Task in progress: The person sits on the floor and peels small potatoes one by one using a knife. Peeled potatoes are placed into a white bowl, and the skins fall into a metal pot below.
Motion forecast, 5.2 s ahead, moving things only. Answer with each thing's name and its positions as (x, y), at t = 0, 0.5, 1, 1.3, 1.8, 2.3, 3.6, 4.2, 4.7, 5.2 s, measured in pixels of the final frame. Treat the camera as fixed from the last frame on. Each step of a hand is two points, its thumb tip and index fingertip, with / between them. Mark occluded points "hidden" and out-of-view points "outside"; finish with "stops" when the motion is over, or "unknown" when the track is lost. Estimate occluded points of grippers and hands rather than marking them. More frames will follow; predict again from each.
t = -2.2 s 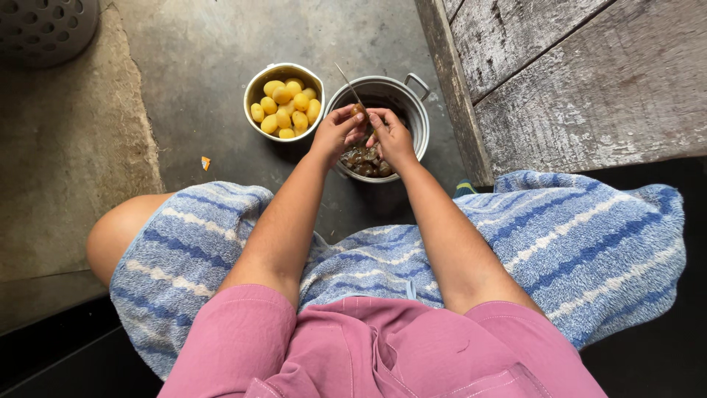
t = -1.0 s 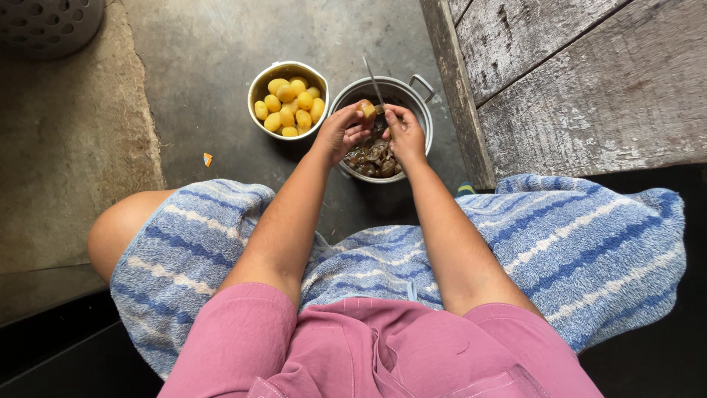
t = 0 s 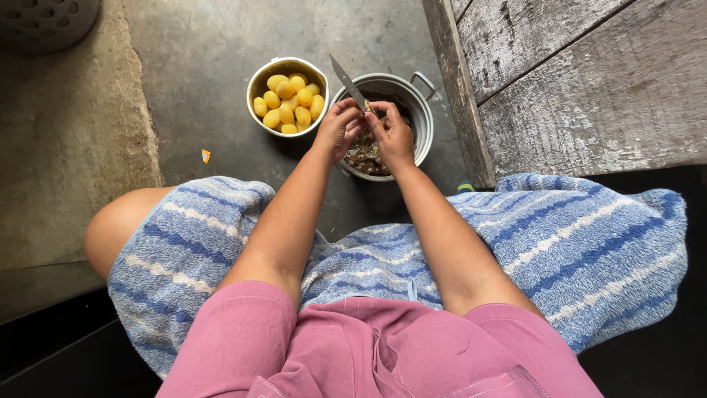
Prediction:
knife with yellow handle: (356, 94) (376, 86) (359, 90) (356, 92) (363, 88) (363, 89) (355, 92) (362, 85) (360, 87) (374, 83)
right hand: (368, 116)/(371, 107) (385, 108)/(385, 104) (370, 113)/(374, 102) (369, 115)/(374, 102) (374, 110)/(373, 103) (375, 111)/(373, 104) (365, 114)/(371, 102) (372, 108)/(373, 101) (371, 109)/(373, 102) (384, 104)/(380, 101)

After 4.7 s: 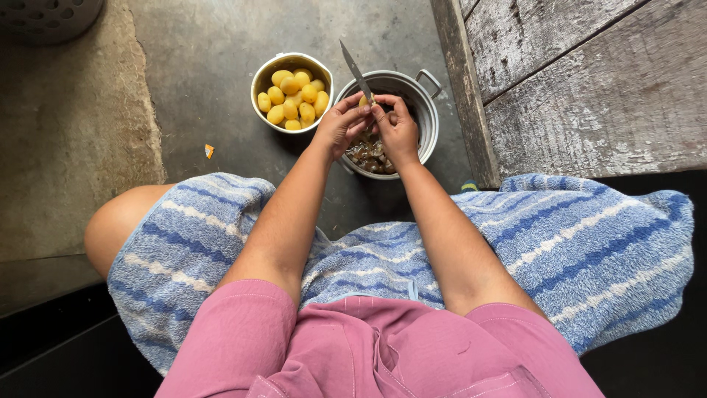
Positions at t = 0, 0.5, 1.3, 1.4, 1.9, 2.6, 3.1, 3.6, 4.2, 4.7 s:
knife with yellow handle: (363, 85) (377, 81) (394, 95) (372, 94) (355, 95) (356, 94) (367, 85) (371, 87) (357, 89) (379, 85)
left hand: (365, 108)/(364, 95) (362, 110)/(370, 93) (361, 119)/(357, 87) (362, 119)/(357, 85) (357, 109)/(350, 82) (358, 109)/(354, 79) (359, 109)/(356, 78) (357, 103)/(350, 78) (358, 104)/(353, 85) (355, 105)/(357, 84)
right hand: (374, 108)/(376, 100) (387, 102)/(383, 99) (398, 103)/(396, 104) (382, 109)/(391, 110) (367, 114)/(372, 101) (367, 113)/(372, 102) (377, 105)/(376, 100) (380, 105)/(390, 105) (369, 110)/(372, 100) (387, 103)/(385, 99)

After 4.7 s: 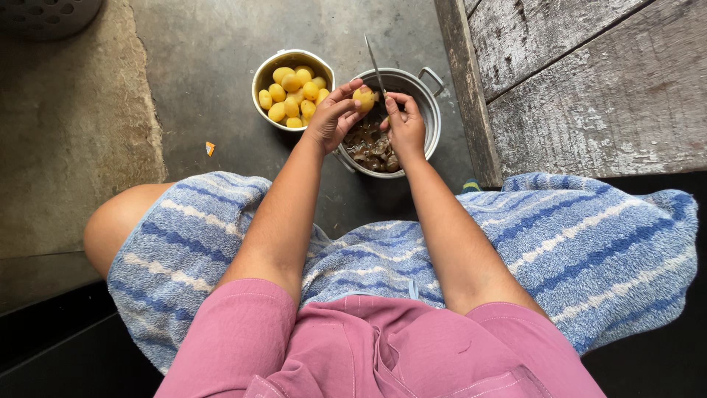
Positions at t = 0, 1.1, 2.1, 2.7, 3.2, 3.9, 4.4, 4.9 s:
knife with yellow handle: (380, 83) (370, 81) (367, 88) (370, 90) (357, 83) (385, 77) (356, 81) (363, 80)
right hand: (388, 101)/(386, 97) (382, 102)/(379, 99) (376, 102)/(371, 97) (379, 103)/(379, 101) (367, 107)/(371, 92) (392, 96)/(388, 91) (366, 105)/(372, 92) (374, 100)/(370, 90)

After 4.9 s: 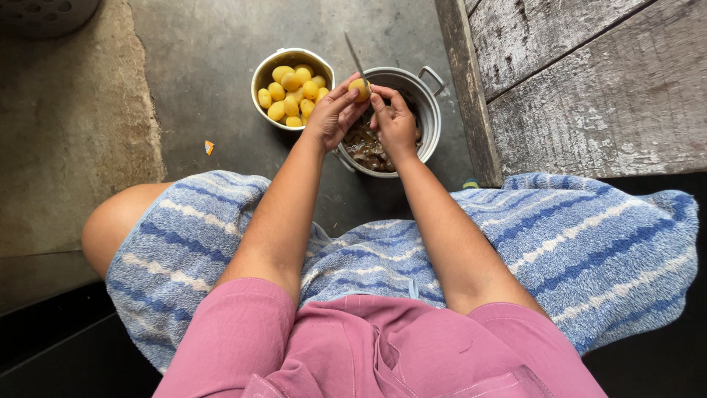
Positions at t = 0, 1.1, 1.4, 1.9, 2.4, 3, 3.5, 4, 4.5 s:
knife with yellow handle: (363, 78) (365, 81) (367, 81) (348, 88) (351, 86) (358, 74) (361, 73) (385, 69) (346, 92)
left hand: (354, 91)/(359, 75) (346, 91)/(357, 95) (340, 92)/(355, 96) (342, 84)/(363, 88) (346, 82)/(363, 75) (358, 84)/(356, 70) (361, 88)/(357, 70) (358, 86)/(361, 73) (345, 80)/(366, 81)
right hand: (374, 99)/(370, 89) (377, 97)/(369, 92) (377, 96)/(376, 100) (361, 109)/(364, 87) (362, 108)/(367, 85) (368, 101)/(373, 80) (369, 100)/(374, 81) (391, 91)/(386, 80) (363, 112)/(374, 99)

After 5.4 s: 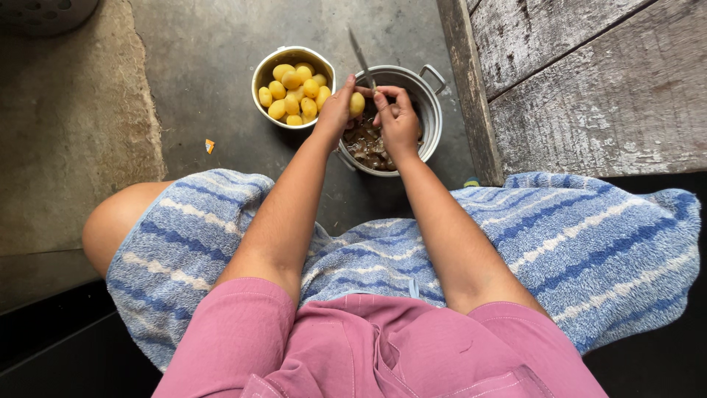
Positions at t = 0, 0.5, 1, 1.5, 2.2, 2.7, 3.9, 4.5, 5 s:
knife with yellow handle: (368, 75) (367, 80) (386, 84) (387, 89) (417, 73) (406, 68) (397, 68) (388, 70) (402, 83)
small yellow potato: (357, 104) (355, 99) hidden hidden (316, 57) stops
left hand: (351, 77)/(370, 92) (345, 76)/(364, 90) (360, 98)/(363, 92) (287, 64)/(301, 57) (389, 148)/(394, 144) (361, 97)/(364, 94) (376, 112)/(368, 111) (381, 80)/(385, 75) (373, 93)/(378, 74)
right hand: (377, 96)/(377, 92) (381, 101)/(380, 98) (395, 97)/(392, 101) (394, 99)/(392, 104) (423, 80)/(422, 92) (412, 78)/(412, 89) (404, 82)/(407, 91) (401, 88)/(397, 86) (410, 96)/(400, 98)

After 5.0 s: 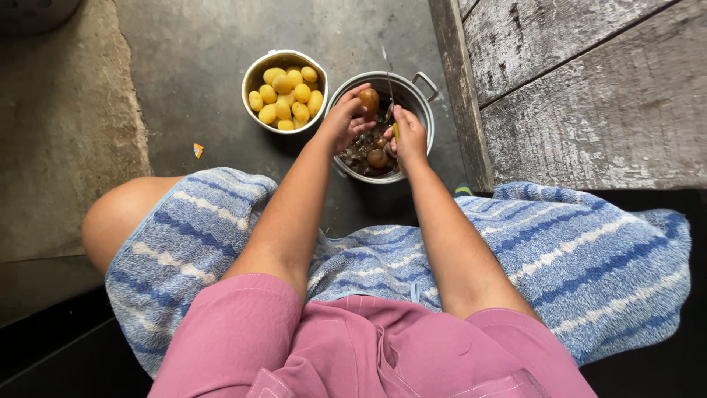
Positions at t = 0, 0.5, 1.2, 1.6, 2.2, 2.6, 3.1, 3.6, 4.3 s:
knife with yellow handle: (391, 95) (385, 91) (372, 88) (377, 85) (367, 89) (367, 88) (389, 89) (359, 90) (369, 84)
left hand: (363, 104)/(368, 86) (366, 111)/(368, 94) (367, 111)/(359, 93) (373, 116)/(365, 97) (366, 105)/(354, 97) (366, 106)/(355, 97) (357, 102)/(358, 88) stops
right hand: (399, 108)/(389, 109) (394, 105)/(385, 103) (387, 106)/(376, 101) (392, 103)/(384, 108) (378, 110)/(374, 104) (379, 108)/(372, 102) (399, 104)/(388, 101) (370, 112)/(375, 102) (379, 104)/(375, 99)

